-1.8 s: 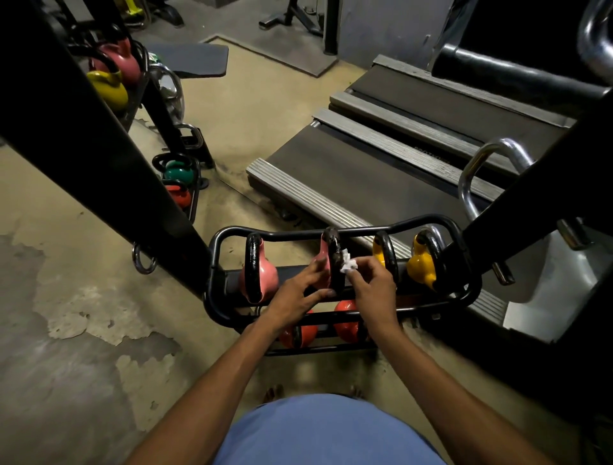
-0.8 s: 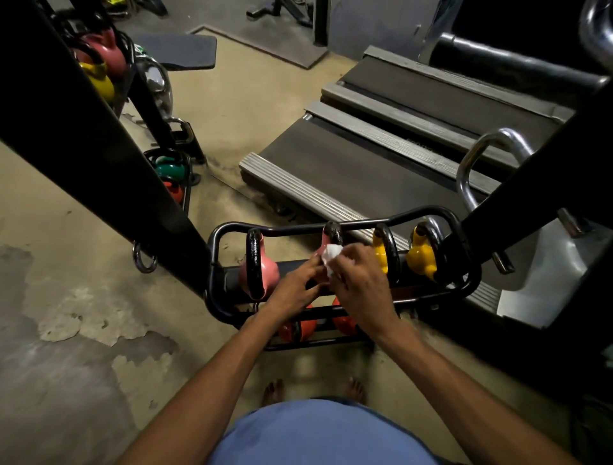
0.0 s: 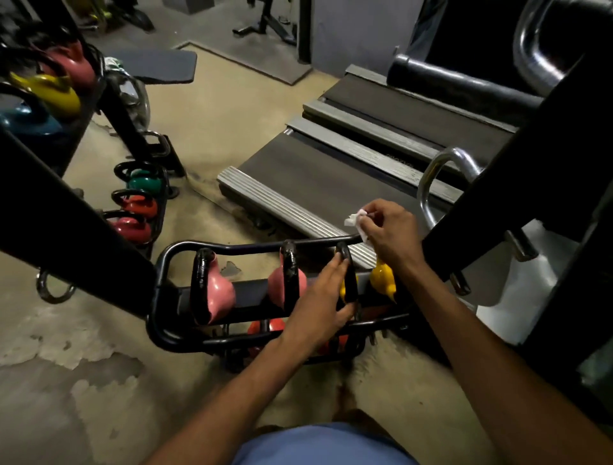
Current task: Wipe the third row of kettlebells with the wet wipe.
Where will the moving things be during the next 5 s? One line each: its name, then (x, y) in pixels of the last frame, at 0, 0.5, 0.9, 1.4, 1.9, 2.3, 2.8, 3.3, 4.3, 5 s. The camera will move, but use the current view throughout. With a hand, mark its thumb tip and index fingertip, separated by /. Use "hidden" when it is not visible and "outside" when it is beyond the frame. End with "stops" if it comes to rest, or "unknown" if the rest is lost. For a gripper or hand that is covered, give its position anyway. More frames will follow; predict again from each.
crumpled white wet wipe: (356, 221) (333, 247) (330, 245) (325, 251) (334, 244) (349, 251) (332, 243) (335, 246) (343, 252) (331, 246)
left hand: (356, 302)/(348, 256) (351, 296)/(351, 249) (345, 298)/(348, 254) (346, 299)/(348, 266) (348, 300)/(346, 258) (352, 300)/(345, 254) (355, 307)/(345, 265) (354, 304)/(348, 275) (354, 306)/(354, 281) (350, 306)/(347, 275)
right hand: (359, 216)/(360, 218) (333, 238)/(337, 241) (328, 243)/(335, 244) (327, 250)/(335, 250) (337, 236)/(345, 245) (349, 260)/(344, 257) (328, 239)/(334, 248) (333, 241)/(337, 239) (341, 253)/(342, 252) (332, 244)/(333, 249)

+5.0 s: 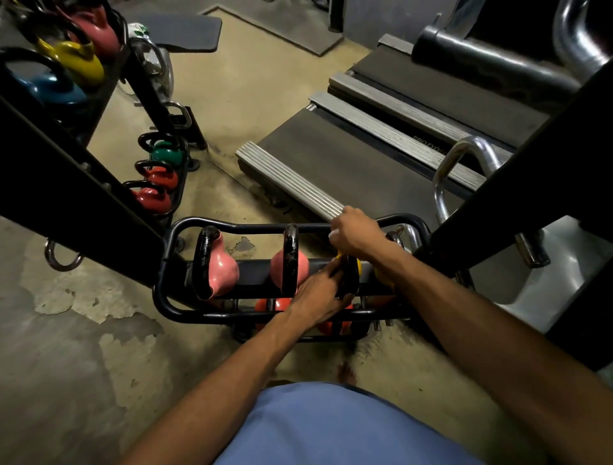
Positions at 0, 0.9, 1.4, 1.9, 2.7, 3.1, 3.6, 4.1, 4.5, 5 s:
crumpled white wet wipe: (334, 233) (350, 236) (355, 251) (341, 241) (344, 236) (358, 260) (349, 252) (356, 253) (349, 250) (355, 251)
left hand: (349, 295)/(349, 263) (350, 294)/(352, 259) (352, 294)/(355, 260) (350, 295)/(351, 269) (351, 295)/(352, 259) (336, 285)/(333, 243) (328, 234)/(349, 231) (334, 232)/(349, 231) (347, 236)/(350, 228) (351, 244)/(349, 230)
right hand: (335, 232)/(337, 237) (355, 236)/(350, 240) (357, 258)/(353, 251) (335, 248)/(338, 247) (348, 236)/(345, 235) (360, 262)/(357, 260) (344, 254)/(344, 245) (358, 248)/(353, 250) (347, 269)/(349, 258) (359, 246)/(350, 254)

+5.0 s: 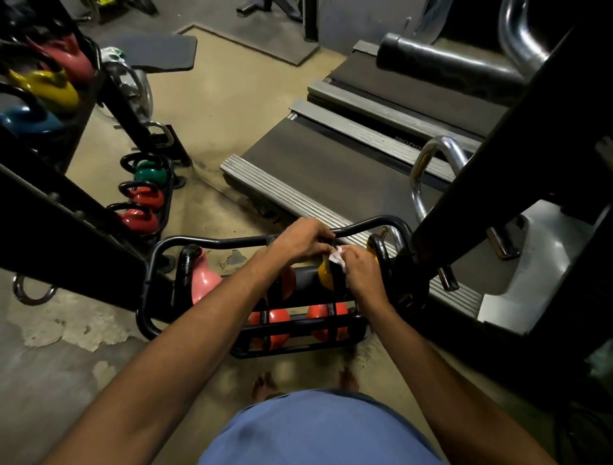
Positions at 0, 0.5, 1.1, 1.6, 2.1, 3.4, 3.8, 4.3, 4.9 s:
crumpled white wet wipe: (337, 257) (347, 270) (338, 271) (334, 254) (333, 268) (341, 288) (346, 276) (330, 288) (348, 295)
left hand: (333, 250)/(331, 236) (334, 253)/(333, 235) (334, 253)/(333, 235) (328, 249)/(329, 236) (335, 253)/(332, 244) (334, 265)/(337, 241) stops
right hand: (341, 251)/(333, 260) (350, 269)/(336, 266) (345, 273)/(344, 270) (336, 270)/(334, 265) (334, 290)/(327, 279) (347, 294)/(344, 288) (343, 275)/(336, 277) (334, 302)/(333, 297) (353, 296)/(349, 296)

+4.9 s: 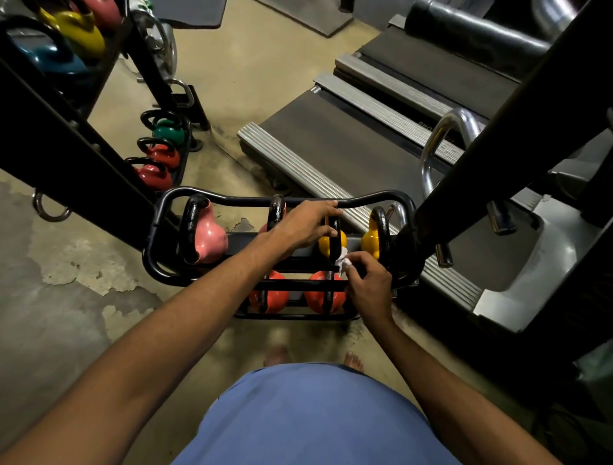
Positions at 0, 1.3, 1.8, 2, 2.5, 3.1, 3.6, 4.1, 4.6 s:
crumpled white wet wipe: (344, 261) (319, 246) (332, 249) (337, 250) (349, 253) (344, 242) (343, 258) (347, 248) (344, 243)
left hand: (333, 233)/(341, 207) (332, 230)/(341, 208) (335, 232)/(340, 207) (333, 233)/(340, 208) (334, 234)/(342, 210) (333, 234)/(341, 210) (334, 233)/(343, 210) (322, 247)/(326, 212) (330, 269)/(330, 255)
right hand: (349, 262)/(345, 262) (324, 254)/(324, 253) (322, 256)/(319, 250) (325, 263)/(322, 257) (350, 258)/(346, 255) (345, 247)/(336, 245) (340, 259)/(345, 263) (351, 247)/(353, 250) (339, 249)/(335, 245)

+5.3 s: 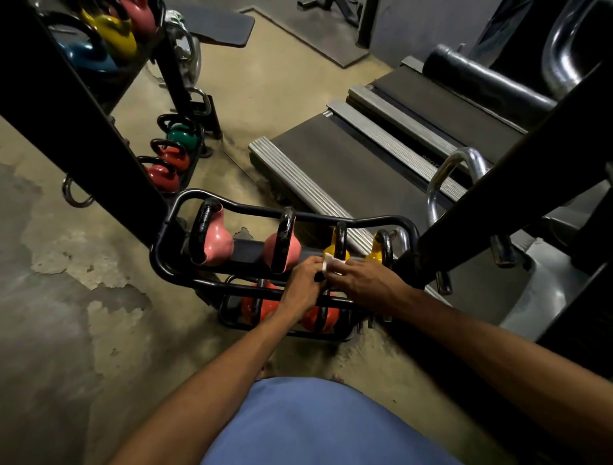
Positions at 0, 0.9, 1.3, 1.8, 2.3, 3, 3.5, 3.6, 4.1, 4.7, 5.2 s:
crumpled white wet wipe: (331, 262) (344, 260) (361, 262) (389, 197) (380, 231) hidden hidden hidden (393, 233) (377, 228) (392, 242)
left hand: (334, 280)/(336, 267) (329, 282)/(332, 269) (336, 283)/(331, 258) (386, 282)/(385, 238) (386, 284)/(391, 237) (382, 283)/(386, 245) (371, 281)/(383, 247) (374, 280)/(386, 240) (372, 282)/(387, 239) (387, 279)/(382, 255) (388, 286)/(382, 249)
right hand: (345, 284)/(328, 272) (349, 256)/(341, 266) (371, 257)/(365, 263) (390, 196)/(394, 199) (390, 224)/(387, 222) (380, 225)/(380, 227) (393, 229)/(386, 236) (392, 233)/(385, 239) (394, 234)/(387, 229) (388, 228)/(384, 235) (394, 246)/(388, 249)

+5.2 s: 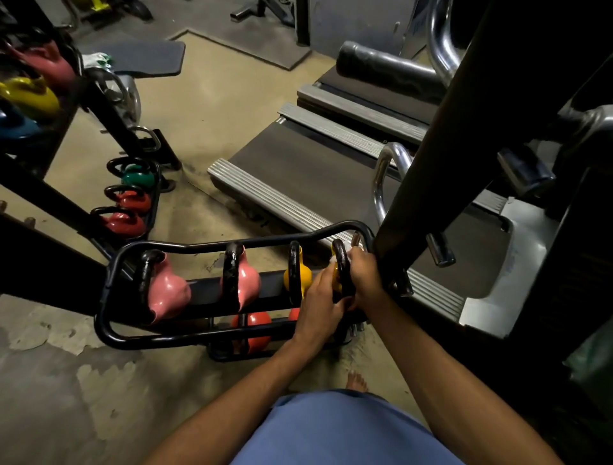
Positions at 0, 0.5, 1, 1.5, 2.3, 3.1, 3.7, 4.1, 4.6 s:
crumpled white wet wipe: (347, 251) (347, 249) (347, 248) (342, 254) (344, 255) (332, 253) (351, 254) (338, 258) (350, 268)
left hand: (351, 297)/(338, 261) (352, 297)/(346, 278) (348, 295)/(341, 281) (349, 293)/(340, 285) (350, 294)/(344, 277) (339, 298)/(342, 285) (323, 255)/(342, 236) (327, 250)/(345, 244) (337, 251)/(347, 243)
right hand: (350, 254)/(343, 259) (326, 240)/(330, 247) (350, 255)/(344, 256) (346, 247)/(335, 251) (348, 259)/(348, 264) (336, 266)/(337, 259) (349, 260)/(341, 260) (338, 273)/(337, 265) (353, 269)/(345, 269)

